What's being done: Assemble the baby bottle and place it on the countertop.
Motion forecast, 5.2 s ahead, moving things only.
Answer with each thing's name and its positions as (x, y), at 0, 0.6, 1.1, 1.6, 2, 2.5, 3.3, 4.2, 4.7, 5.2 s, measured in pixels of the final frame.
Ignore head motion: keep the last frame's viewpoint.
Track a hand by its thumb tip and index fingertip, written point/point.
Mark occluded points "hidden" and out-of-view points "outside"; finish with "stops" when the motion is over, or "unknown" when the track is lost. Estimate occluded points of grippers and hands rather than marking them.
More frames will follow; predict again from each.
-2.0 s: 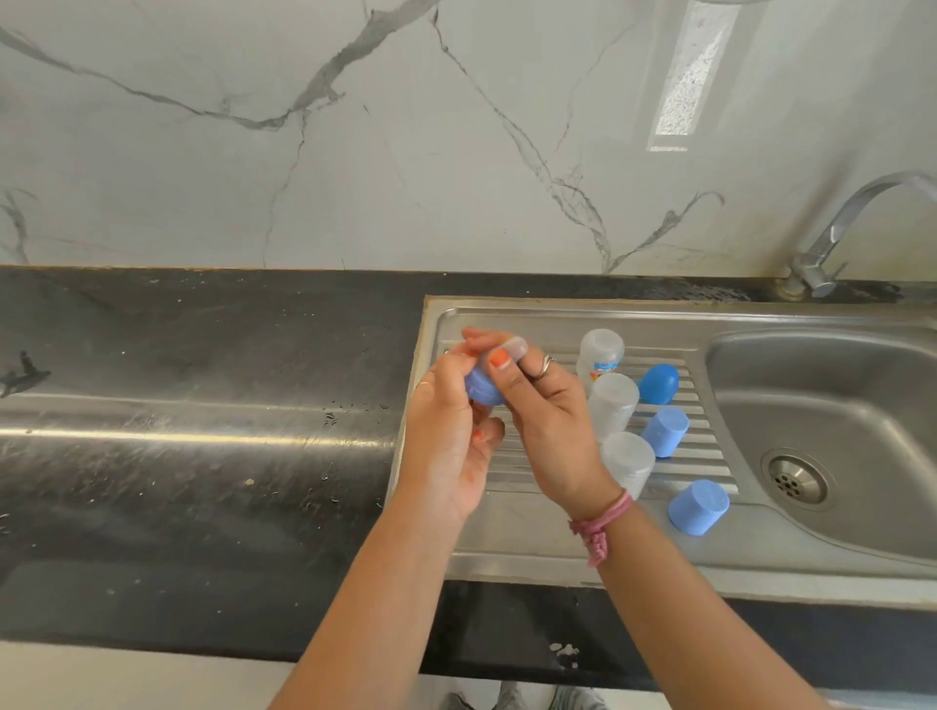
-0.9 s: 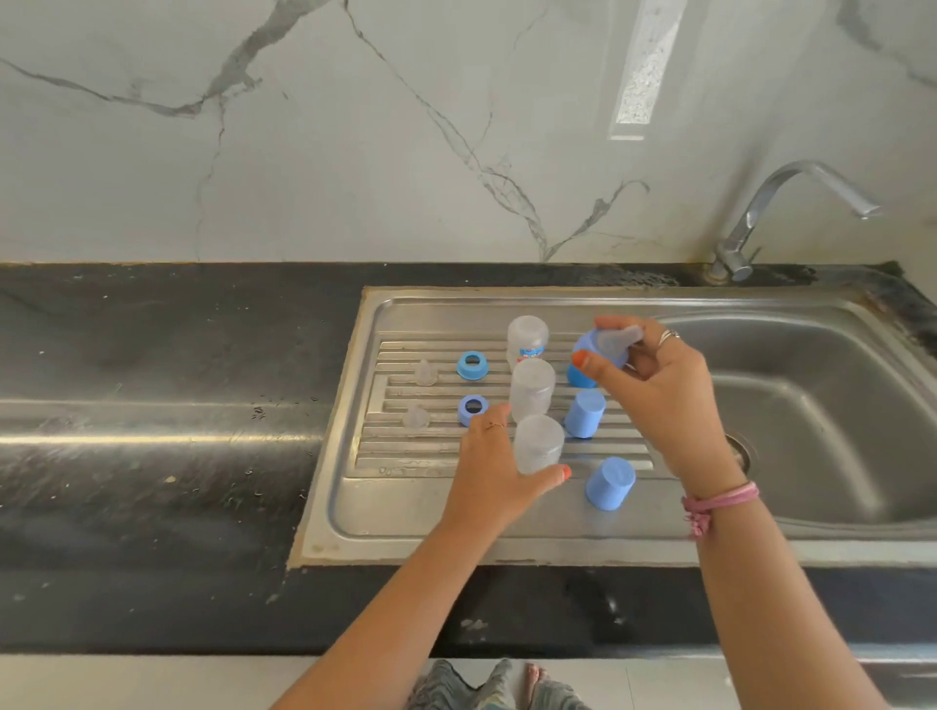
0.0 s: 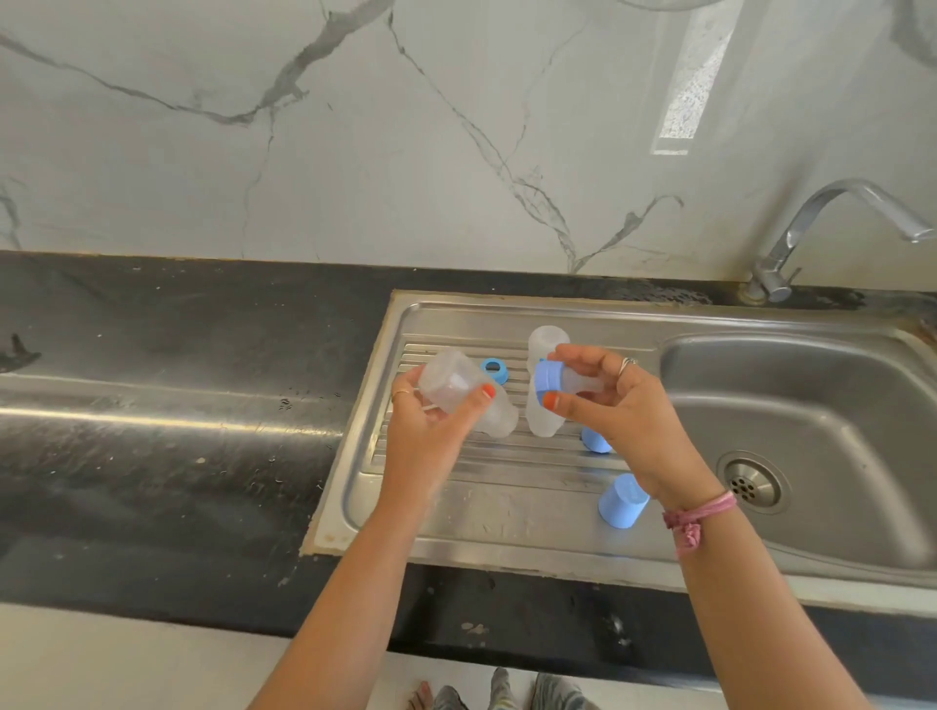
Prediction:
clear baby bottle: (468, 392) (422, 379) (419, 391) (475, 437) (478, 438) (504, 462) (503, 450) (513, 410) (507, 403) (487, 377)
blue collar with clear nipple: (556, 381) (504, 382) (502, 357) (504, 369) (499, 379) (519, 380) (520, 374) (527, 364) (535, 352) (521, 340)
left hand: (488, 386)/(440, 363) (447, 361)/(430, 351) (447, 375)/(451, 367) (523, 449)/(494, 344) (523, 457)/(502, 351) (563, 381)/(545, 360) (563, 397)/(536, 367) (547, 441)/(507, 327) (544, 433)/(537, 372) (541, 420)/(513, 354)
right hand: (550, 404)/(556, 355) (500, 382)/(496, 371) (491, 383)/(489, 343) (467, 362)/(484, 379) (493, 389)/(502, 364) (530, 351)/(504, 350) (545, 358)/(516, 336) (513, 395)/(508, 338) (509, 386)/(500, 342) (478, 361)/(485, 334)

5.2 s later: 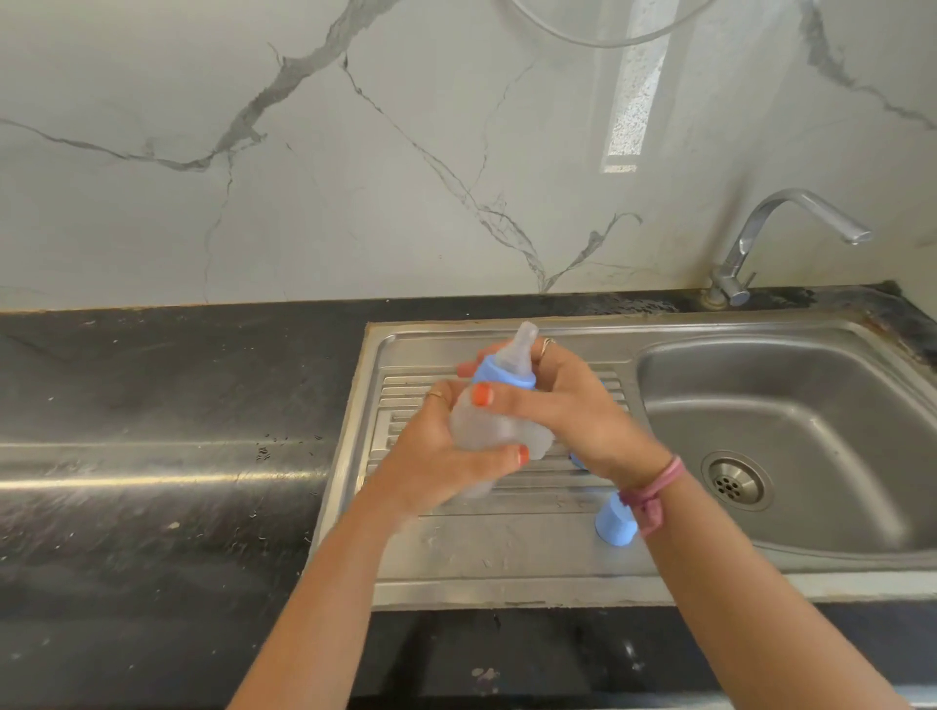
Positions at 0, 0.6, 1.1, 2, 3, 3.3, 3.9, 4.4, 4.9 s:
clear baby bottle: (485, 427) (518, 399) (469, 424) (432, 454) (269, 363) (290, 348) (298, 351) stops
blue collar with clear nipple: (507, 372) (543, 344) (479, 382) (456, 420) (255, 331) (276, 323) (285, 329) stops
light blue bottle cap: (616, 520) (616, 520) (616, 520) (483, 377) (268, 304) (284, 300) (287, 308) (278, 305) (278, 305)
left hand: (534, 452)/(498, 385) (571, 431)/(537, 398) (529, 448)/(477, 423) (465, 481)/(438, 442) (308, 375)/(267, 345) (306, 353)/(284, 330) (307, 360)/(289, 335) (315, 389)/(272, 358) (416, 451)/(401, 407)
right hand: (466, 398)/(470, 369) (492, 357)/(494, 350) (609, 494)/(626, 469) (459, 380)/(455, 349) (239, 371)/(257, 340) (268, 355)/(292, 328) (274, 352)/(305, 330) (297, 387)/(335, 357) (452, 445)/(455, 418)

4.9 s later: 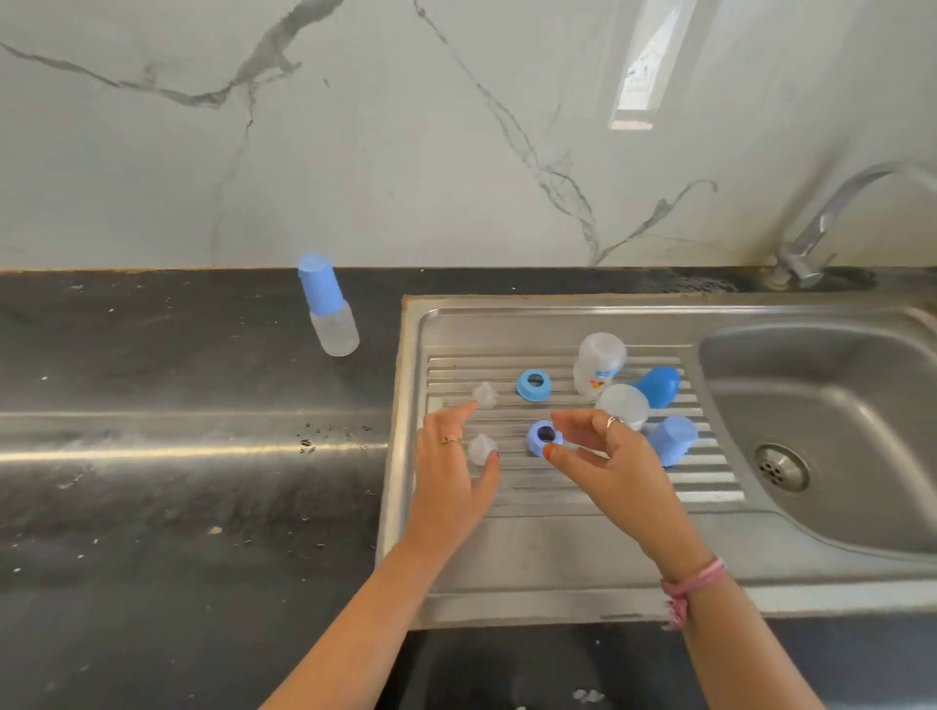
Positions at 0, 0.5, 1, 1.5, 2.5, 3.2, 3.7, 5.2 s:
blue screw collar: (545, 436) (545, 436) (535, 442) (524, 422) (543, 444) (570, 451) (575, 430) (570, 435)
clear silicone nipple: (482, 449) (482, 447) (494, 447) (488, 434) (566, 434) (588, 436) (592, 406) (598, 408)
left hand: (495, 452)/(478, 403) (501, 457)/(472, 431) (512, 453)/(495, 418) (505, 450)/(474, 412) (566, 478)/(536, 414) (573, 429)/(575, 422) (579, 400)/(587, 395) (569, 389)/(593, 396)
right hand: (546, 450)/(550, 421) (563, 496)/(550, 457) (556, 455)/(538, 432) (528, 418)/(519, 398) (580, 439)/(560, 423) (604, 430)/(583, 421) (602, 384)/(596, 390) (617, 417)/(578, 406)

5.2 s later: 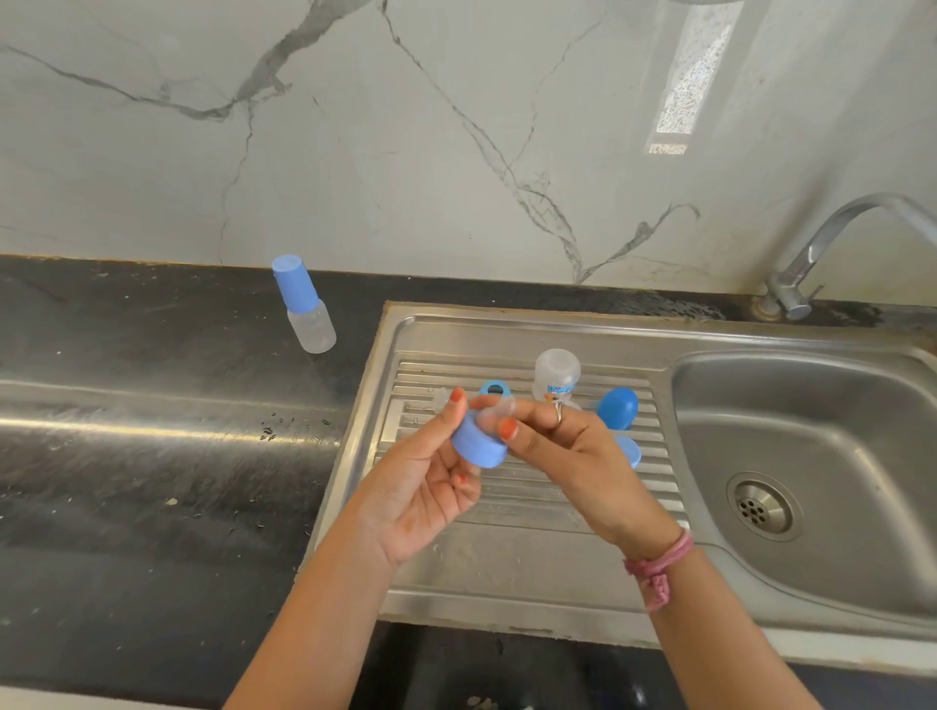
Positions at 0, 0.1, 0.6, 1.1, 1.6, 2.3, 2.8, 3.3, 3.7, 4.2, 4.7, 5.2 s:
clear baby bottle: (564, 426) (564, 426) (564, 426) (564, 426) (564, 426) (564, 427) (537, 413) (512, 443) (515, 434) (521, 422) (517, 423) (537, 423)
blue screw collar: (479, 441) (478, 434) (506, 443) (501, 466) (559, 467) (684, 426) (618, 410) (574, 418) (577, 412) (582, 398) (580, 386) (569, 353)
clear silicone nipple: (495, 414) (496, 408) (518, 425) (521, 435) (571, 448) (698, 423) (653, 403) (607, 406) (614, 399) (614, 386) (608, 375) (586, 324)
left hand: (464, 394)/(499, 404) (464, 389)/(509, 403) (510, 434)/(509, 407) (500, 450)/(505, 428) (552, 458)/(544, 437) (586, 452)/(563, 381) (535, 411)/(516, 390) (522, 455)/(493, 418) (527, 457)/(488, 410) (530, 445)/(491, 399) (539, 460)/(486, 405) (544, 427)/(534, 406)
right hand: (506, 424)/(478, 411) (503, 421)/(480, 407) (531, 408)/(498, 406) (513, 439)/(491, 420) (554, 476)/(542, 427) (661, 437)/(680, 402) (634, 420)/(619, 386) (587, 422)/(567, 395) (581, 393)/(553, 398) (579, 393)/(551, 394) (556, 375)/(541, 389) (580, 353)/(542, 340)

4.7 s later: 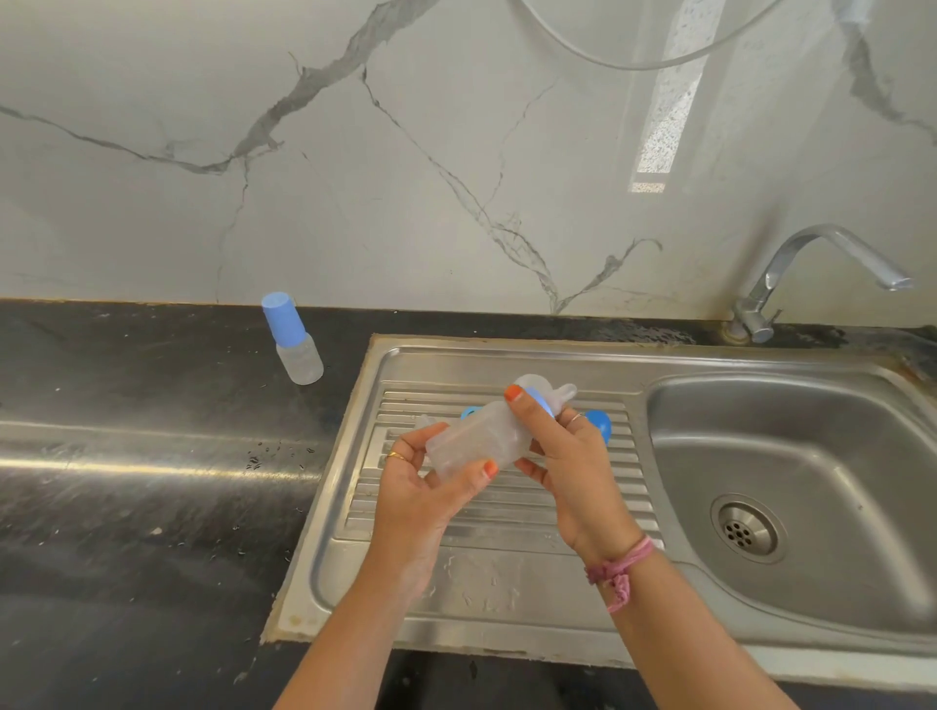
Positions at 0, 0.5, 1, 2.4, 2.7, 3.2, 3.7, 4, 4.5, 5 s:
clear baby bottle: (479, 441) (493, 439) (495, 439) (496, 419) (493, 420) (490, 415) (491, 416) (486, 419) (490, 437) (488, 427)
blue screw collar: (536, 404) (521, 373) (517, 375) (524, 360) (520, 361) (516, 357) (516, 358) (509, 364) (506, 374) (517, 373)
clear silicone nipple: (561, 394) (535, 347) (526, 346) (535, 334) (529, 334) (526, 330) (525, 331) (519, 336) (522, 348) (524, 348)
left hand: (496, 474)/(451, 425) (490, 438)/(495, 424) (502, 459)/(501, 435) (534, 442)/(498, 407) (533, 441)/(500, 418) (533, 442)/(487, 403) (531, 438)/(492, 407) (526, 441)/(478, 405) (516, 500)/(523, 457) (524, 482)/(499, 445)
right hand: (511, 394)/(504, 409) (526, 372)/(500, 363) (525, 379)/(495, 372) (519, 362)/(498, 366) (515, 362)/(497, 364) (509, 356)/(489, 360) (509, 360)/(491, 362) (502, 366)/(482, 367) (471, 390)/(462, 386) (465, 382)/(466, 381)

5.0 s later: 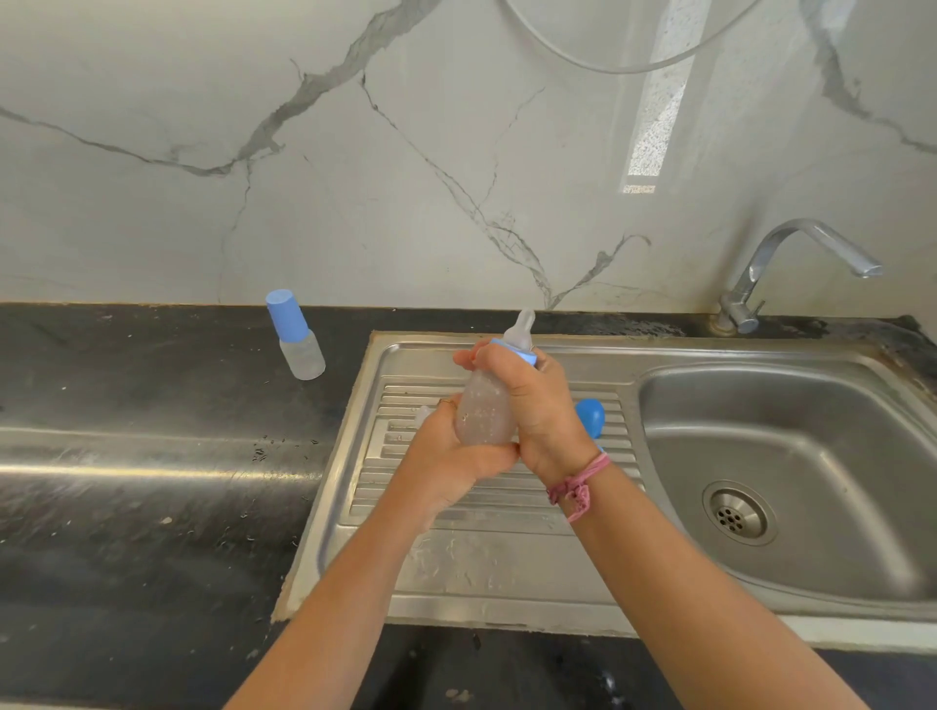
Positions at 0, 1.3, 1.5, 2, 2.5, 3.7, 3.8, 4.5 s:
clear baby bottle: (488, 407) (468, 403) (467, 399) (425, 395) (334, 405) (305, 397) (314, 404) (356, 411)
blue screw collar: (514, 353) (488, 359) (489, 351) (443, 350) (338, 364) (309, 367) (322, 378) (375, 386)
clear silicone nipple: (520, 329) (503, 328) (500, 329) (447, 325) (339, 348) (315, 352) (335, 363) (391, 369)
left hand: (522, 456)/(498, 425) (500, 450)/(470, 402) (495, 448)/(470, 402) (455, 429)/(427, 402) (371, 417)/(332, 385) (328, 407)/(298, 379) (334, 415)/(307, 383) (372, 437)/(350, 390)
right hand: (466, 361)/(466, 362) (497, 336)/(473, 319) (460, 347)/(444, 349) (409, 336)/(410, 349) (299, 378)/(326, 345) (285, 372)/(314, 342) (300, 357)/(315, 338) (361, 364)/(363, 352)

